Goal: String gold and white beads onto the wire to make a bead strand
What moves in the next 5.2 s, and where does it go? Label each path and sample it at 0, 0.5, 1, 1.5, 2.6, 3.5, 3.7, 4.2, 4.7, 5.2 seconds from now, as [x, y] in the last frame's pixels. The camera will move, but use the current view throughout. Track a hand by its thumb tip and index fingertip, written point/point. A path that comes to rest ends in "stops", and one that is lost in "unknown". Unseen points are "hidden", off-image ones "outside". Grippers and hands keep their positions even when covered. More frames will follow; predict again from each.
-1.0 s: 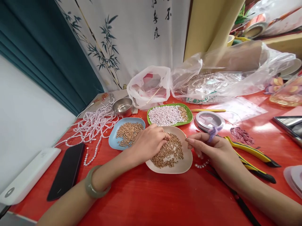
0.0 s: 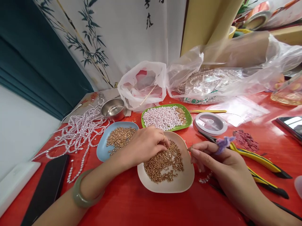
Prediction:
left hand: [166, 146]/[169, 148] [169, 147]/[171, 148] [170, 146]/[169, 149] [170, 144]/[169, 146] [166, 139]/[168, 141] [168, 140]/[171, 143] [167, 141]/[171, 145] [167, 141]/[169, 144] [166, 140]/[169, 143] [172, 143]/[169, 144]

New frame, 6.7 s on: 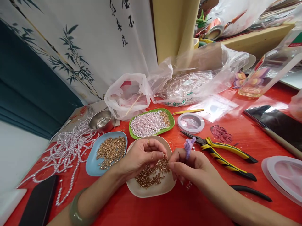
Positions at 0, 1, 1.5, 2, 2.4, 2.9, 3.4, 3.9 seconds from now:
wire strand of white and gold beads: [188, 185] [187, 186] [186, 185] [184, 184] [181, 183] [181, 184] [182, 184] [188, 188]
small white bead: hidden hidden hidden hidden [139, 158] [143, 156] [148, 154] [160, 156]
left hand: [167, 156]/[165, 156] [169, 157]/[166, 155] [166, 156]/[165, 155] [165, 159]/[162, 152] [138, 157]/[140, 156] [140, 163]/[141, 158] [148, 155]/[150, 155] [159, 159]/[161, 155]
right hand: [168, 165]/[173, 171] [168, 163]/[172, 171] [165, 162]/[169, 169] [164, 162]/[167, 169] [163, 162]/[166, 166] [163, 162]/[166, 167] [164, 164]/[166, 171] [161, 169]/[165, 178]

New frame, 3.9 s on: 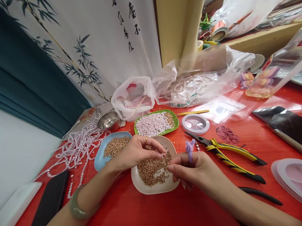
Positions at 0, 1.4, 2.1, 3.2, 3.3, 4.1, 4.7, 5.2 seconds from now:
wire strand of white and gold beads: [193, 186] [192, 188] [192, 185] [189, 182] [189, 182] [179, 177] [182, 182] [182, 180]
small white bead: [164, 155] [166, 161] [166, 157] [168, 158] [168, 158] hidden hidden hidden
left hand: [163, 158]/[165, 154] [167, 163]/[170, 159] [168, 159]/[168, 156] [171, 161]/[169, 158] [172, 161]/[169, 158] [170, 160]/[177, 156] [166, 156]/[172, 152] [146, 157]/[152, 157]
right hand: [165, 167]/[170, 176] [168, 166]/[170, 175] [169, 161]/[169, 167] [169, 160]/[168, 164] [169, 160]/[169, 165] [170, 165]/[166, 165] [169, 168]/[173, 176] [169, 162]/[174, 169]

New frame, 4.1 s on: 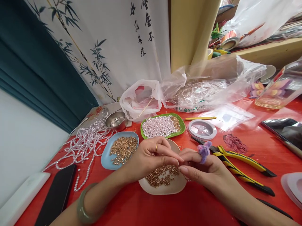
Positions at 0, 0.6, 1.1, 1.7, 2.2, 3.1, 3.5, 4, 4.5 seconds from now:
wire strand of white and gold beads: [188, 179] [190, 184] [190, 183] [192, 187] [197, 189] [196, 188] [191, 186] [201, 181] [204, 178]
small gold bead: hidden hidden hidden [161, 154] [174, 158] [176, 160] hidden hidden hidden
left hand: [179, 162]/[186, 159] [175, 158]/[181, 154] [152, 158]/[158, 159] [161, 154]/[162, 156] [175, 158]/[174, 157] [178, 161]/[175, 156] [181, 167]/[178, 165] unknown
right hand: [179, 167]/[174, 167] [178, 170]/[182, 178] [177, 165]/[181, 172] [175, 166]/[180, 176] [174, 166]/[181, 178] [174, 165]/[180, 175] [175, 170]/[174, 170] [184, 157]/[185, 161] [189, 153]/[188, 155]

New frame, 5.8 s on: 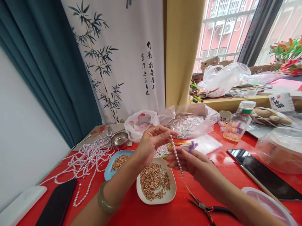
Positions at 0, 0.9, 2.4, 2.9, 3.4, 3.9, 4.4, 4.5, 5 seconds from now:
wire strand of white and gold beads: [178, 160] [181, 178] [180, 189] [184, 191] [181, 188] [180, 189] stops
left hand: [172, 133]/[171, 135] [170, 154]/[175, 153] [161, 170]/[163, 170] [153, 171]/[157, 172] [149, 172]/[155, 173] [153, 169]/[155, 171] [159, 165]/[158, 163] [159, 166]/[159, 165] [157, 180]/[157, 179]
right hand: [179, 148]/[170, 150] [172, 155]/[173, 158] [167, 167]/[164, 170] [169, 172]/[165, 174] [166, 174]/[165, 177] [164, 174]/[164, 177] [164, 175]/[165, 178] stops

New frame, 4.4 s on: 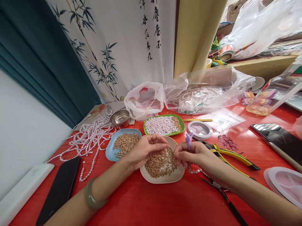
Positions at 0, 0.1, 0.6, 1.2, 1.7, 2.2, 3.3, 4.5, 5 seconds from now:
left hand: [168, 145]/[167, 143] [168, 147]/[168, 145] [165, 160]/[165, 159] [168, 152]/[167, 149] [167, 153]/[167, 150] [168, 154]/[169, 151] [177, 145]/[180, 142] [151, 148]/[157, 149] [155, 148]/[157, 152]
right hand: [174, 156]/[176, 160] [175, 157]/[177, 160] [175, 156]/[177, 160] [176, 163]/[178, 166] [177, 163]/[179, 166] [177, 163]/[179, 166] [181, 155]/[181, 159] [179, 151]/[181, 154] [176, 154]/[180, 158]

